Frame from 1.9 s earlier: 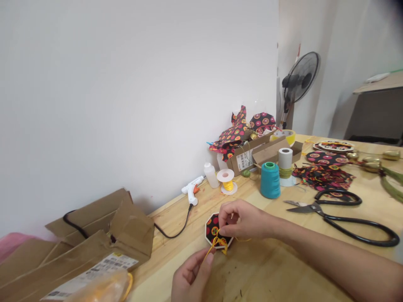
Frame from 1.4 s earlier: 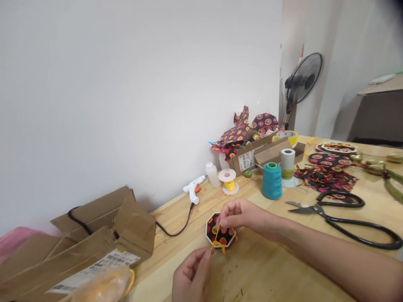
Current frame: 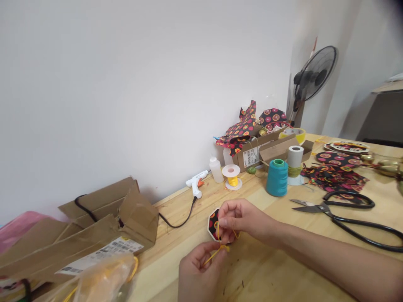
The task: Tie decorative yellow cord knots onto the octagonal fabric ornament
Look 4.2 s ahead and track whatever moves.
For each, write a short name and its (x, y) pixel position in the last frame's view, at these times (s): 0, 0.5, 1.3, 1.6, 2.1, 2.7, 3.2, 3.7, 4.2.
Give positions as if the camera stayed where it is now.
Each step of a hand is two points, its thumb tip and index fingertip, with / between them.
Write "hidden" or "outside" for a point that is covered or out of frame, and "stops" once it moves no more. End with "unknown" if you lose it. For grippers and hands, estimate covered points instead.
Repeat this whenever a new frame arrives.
left hand: (229, 248)/(225, 246) (225, 247)/(223, 242) (222, 244)/(223, 241) (222, 246)/(223, 241) (222, 246)/(222, 244) (217, 244)/(217, 237) (218, 244)/(217, 238) (219, 246)/(217, 249) (219, 246)/(220, 246)
right hand: (221, 221)/(222, 223) (221, 215)/(223, 216) (222, 212)/(224, 214) (221, 207)/(225, 211) (221, 210)/(224, 211) (217, 237)/(212, 240) (217, 229)/(219, 234) (218, 227)/(225, 241) (223, 247)/(214, 247)

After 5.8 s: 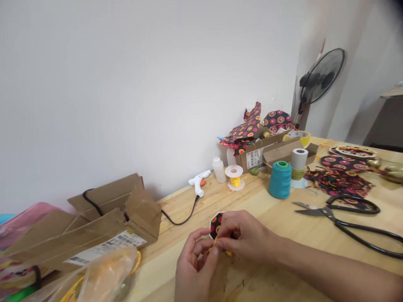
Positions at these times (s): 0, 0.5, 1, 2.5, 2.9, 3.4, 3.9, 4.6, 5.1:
yellow knotted cord: (217, 243) (217, 242) (225, 244) (224, 245) (225, 246) (229, 248) (224, 243) (218, 241) (221, 244)
left hand: (221, 245)/(211, 233) (223, 245)/(212, 234) (224, 246)/(214, 234) (223, 241)/(226, 243) (224, 247)/(225, 246) (229, 250)/(229, 251) (224, 245)/(223, 239) (220, 239)/(217, 241) (221, 244)/(219, 245)
right hand: (220, 241)/(219, 246) (221, 247)/(220, 245) (238, 235)/(240, 242) (229, 239)/(230, 236) (222, 227)/(226, 227) (222, 227)/(224, 230) (220, 221)/(225, 221) (221, 219)/(226, 220) (219, 230)/(221, 230)

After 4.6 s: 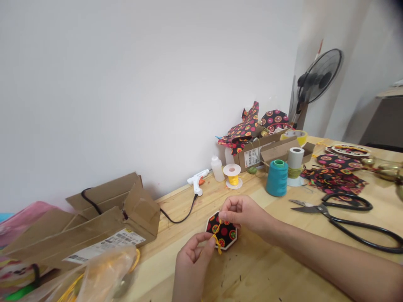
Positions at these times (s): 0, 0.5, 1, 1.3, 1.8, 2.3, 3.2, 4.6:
yellow knotted cord: (216, 238) (219, 241) (218, 236) (219, 236) (224, 241) (223, 240) (214, 235) (210, 234)
left hand: (218, 236)/(215, 238) (218, 241)/(217, 242) (219, 239)/(218, 242) (220, 238)/(220, 241) (224, 243)/(224, 245) (222, 241)/(222, 244) (210, 238)/(213, 248) (202, 233)/(209, 240)
right hand: (219, 216)/(224, 217) (216, 227)/(219, 227) (221, 239)/(218, 238) (221, 239)/(217, 239) (218, 234)/(217, 238) (218, 223)/(225, 231) (212, 255)/(216, 249) (219, 257)/(229, 266)

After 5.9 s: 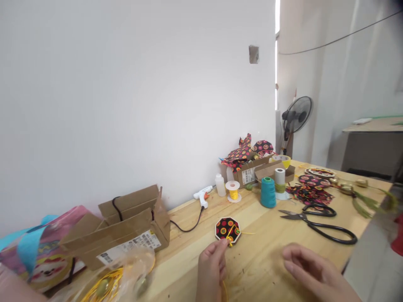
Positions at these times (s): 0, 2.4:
left hand: (229, 238)/(228, 249) (230, 242)/(227, 237)
right hand: (285, 260)/(279, 252) (238, 247)/(233, 251)

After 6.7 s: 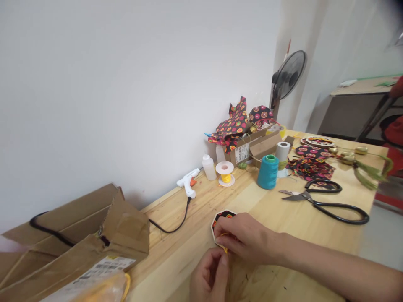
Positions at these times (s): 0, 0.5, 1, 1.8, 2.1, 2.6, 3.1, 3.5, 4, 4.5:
yellow knotted cord: (224, 249) (232, 246) (226, 243) (225, 249) (223, 247) (222, 251) (220, 252) (220, 252) (224, 253) (221, 249)
octagonal patterned fabric ornament: (226, 229) (232, 236) (229, 238) (225, 238) (227, 239) (224, 245) (224, 248) (224, 245) (224, 246) (222, 241)
right hand: (221, 239)/(220, 240) (223, 235)/(225, 239) (225, 224)/(226, 230) (222, 235)/(223, 243) (220, 234)/(221, 243) (217, 232)/(217, 239) (219, 229)/(216, 234) (220, 225)/(217, 232) (228, 229)/(224, 235) (228, 239)/(227, 244)

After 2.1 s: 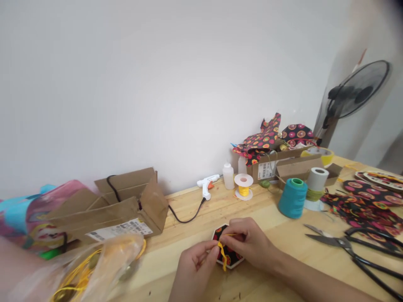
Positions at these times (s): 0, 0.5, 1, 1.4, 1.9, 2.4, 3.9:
octagonal patterned fabric ornament: (229, 247) (225, 251) (224, 253) (225, 251) (224, 252) (224, 247) (223, 224)
left hand: (221, 247)/(226, 242) (222, 247)/(222, 247) (220, 240)/(218, 244) (219, 239)/(219, 238) (226, 246)/(222, 247) (223, 247)/(221, 248) (226, 254)/(232, 261)
right hand: (222, 237)/(222, 246) (220, 234)/(219, 242) (222, 232)/(219, 237) (225, 230)/(220, 235) (231, 236)/(226, 241) (229, 246)/(227, 251) (221, 238)/(229, 250)

